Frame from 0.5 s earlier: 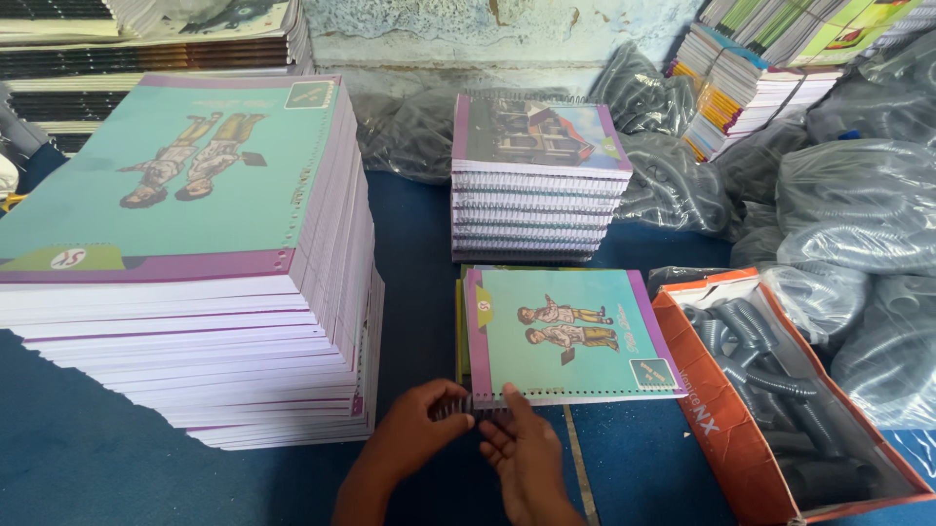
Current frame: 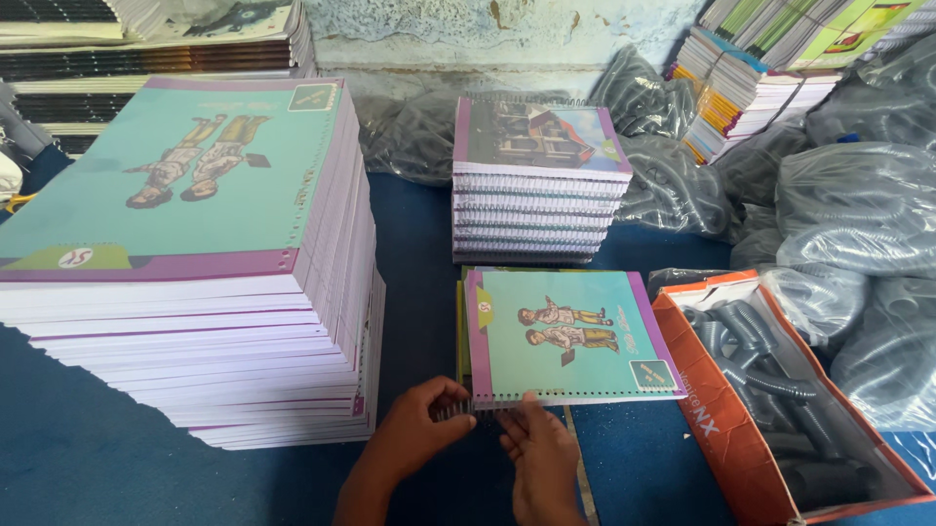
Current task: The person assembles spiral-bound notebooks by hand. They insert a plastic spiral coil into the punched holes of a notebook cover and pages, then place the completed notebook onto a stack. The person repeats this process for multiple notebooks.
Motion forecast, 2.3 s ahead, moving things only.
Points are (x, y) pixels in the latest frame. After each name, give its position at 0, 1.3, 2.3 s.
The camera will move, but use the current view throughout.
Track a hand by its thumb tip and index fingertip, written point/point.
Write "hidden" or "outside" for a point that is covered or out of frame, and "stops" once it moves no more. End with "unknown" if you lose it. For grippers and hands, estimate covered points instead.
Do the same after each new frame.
black plastic spiral coil: (458, 409) (461, 413) (439, 390)
right hand: (531, 397)/(518, 409) (510, 386)/(503, 407) (500, 382)/(499, 421)

